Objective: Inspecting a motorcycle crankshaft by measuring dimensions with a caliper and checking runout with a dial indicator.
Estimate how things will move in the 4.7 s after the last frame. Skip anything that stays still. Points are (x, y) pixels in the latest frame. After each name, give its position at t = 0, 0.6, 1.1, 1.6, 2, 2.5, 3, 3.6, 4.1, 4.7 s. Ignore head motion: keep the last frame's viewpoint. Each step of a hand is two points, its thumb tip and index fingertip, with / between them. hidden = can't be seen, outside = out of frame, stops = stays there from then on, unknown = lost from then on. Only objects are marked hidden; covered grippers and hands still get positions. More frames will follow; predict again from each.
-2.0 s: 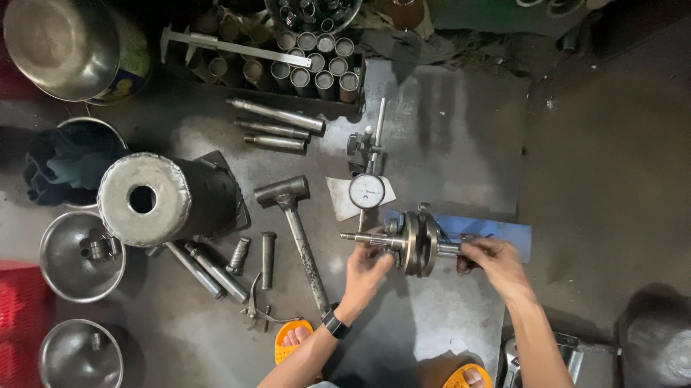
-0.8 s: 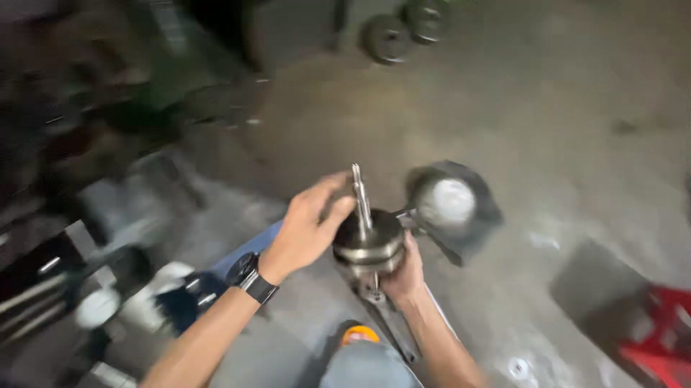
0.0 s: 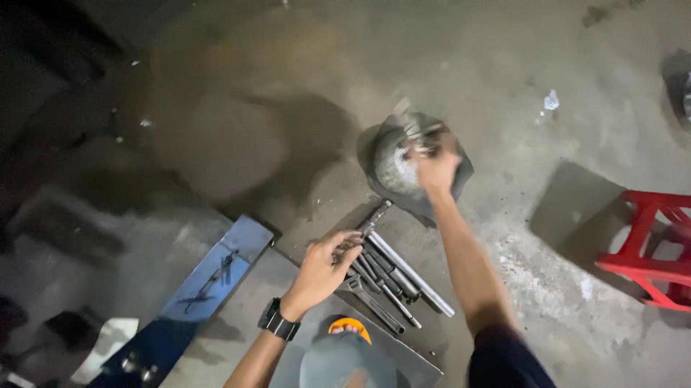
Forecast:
steel motorcycle crankshaft: (428, 140) (207, 367) outside (145, 382) (151, 375) (171, 355) (163, 364) (173, 355) (170, 359) (167, 362)
left hand: (359, 252)/(360, 239) outside/(139, 363) outside outside outside outside/(139, 382) outside/(140, 383) outside/(146, 380) stops
right hand: (421, 137)/(450, 112) outside/(187, 292) outside/(131, 383) (160, 372)/(149, 357) (169, 364)/(153, 343) (198, 308)/(215, 309) (200, 339)/(193, 320) (211, 321)/(210, 308) (192, 309)/(206, 309) (203, 335)/(193, 316)

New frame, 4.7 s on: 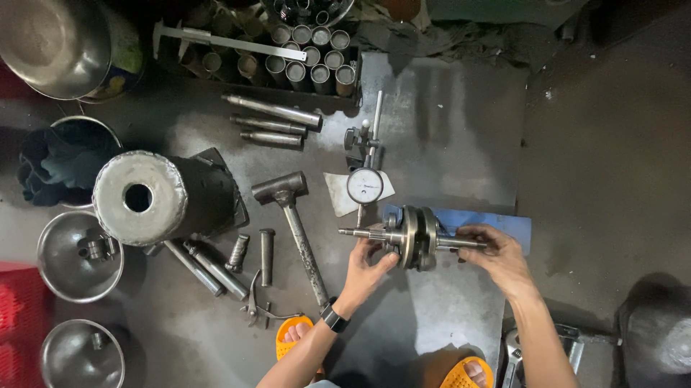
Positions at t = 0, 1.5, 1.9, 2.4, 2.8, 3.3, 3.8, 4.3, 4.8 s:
steel motorcycle crankshaft: (418, 238) (418, 239) (414, 238) (501, 317) (455, 383) (140, 299) (126, 267) (133, 267) (140, 266)
large steel hammer: (294, 223) (294, 223) (294, 223) (294, 223) (294, 223) (304, 225) (296, 216) (145, 236) (108, 255)
left hand: (396, 257)/(387, 229) (395, 257)/(386, 230) (373, 244)/(374, 236) outside/(473, 292) outside/(409, 308) (103, 319)/(146, 299) (93, 284)/(123, 279) (100, 278)/(134, 271) (109, 277)/(142, 271)
right hand: (461, 254)/(461, 235) (460, 253)/(463, 241) (453, 243)/(454, 211) (457, 357)/(442, 271) unknown

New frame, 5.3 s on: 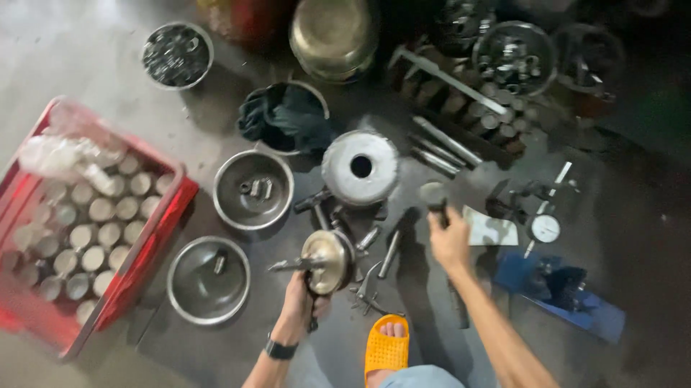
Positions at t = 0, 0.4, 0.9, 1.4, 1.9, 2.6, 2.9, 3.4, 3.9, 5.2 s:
steel motorcycle crankshaft: (326, 262) (381, 251) (578, 308) (618, 326) (571, 294) (550, 289) (545, 287) (548, 289) (545, 289) (542, 287)
large steel hammer: (445, 232) (420, 237) stops
left hand: (305, 262)/(324, 282) (361, 247)/(384, 265) (539, 270)/(557, 315) (577, 309)/(585, 299) (528, 280)/(533, 278) (509, 277)/(507, 274) (539, 291)/(522, 261) (544, 292)/(526, 262) (541, 292)/(522, 263) (532, 292)/(518, 263)
right hand: (429, 214)/(435, 208) (455, 216)/(451, 200) (609, 362)/(600, 344) (646, 365)/(644, 355) (607, 320)/(609, 303) (580, 313)/(582, 297) (589, 309)/(578, 310) (589, 305)/(578, 318) (579, 317)/(577, 310) (618, 310)/(592, 306)

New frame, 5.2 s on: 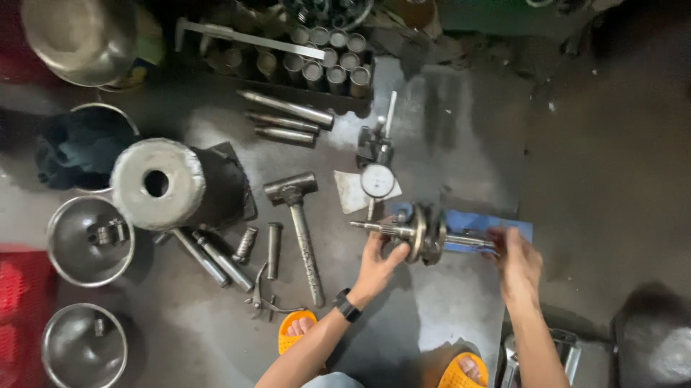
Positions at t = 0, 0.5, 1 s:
right hand: (505, 233)/(485, 235) (420, 216)/(419, 219) (524, 318)/(541, 317)

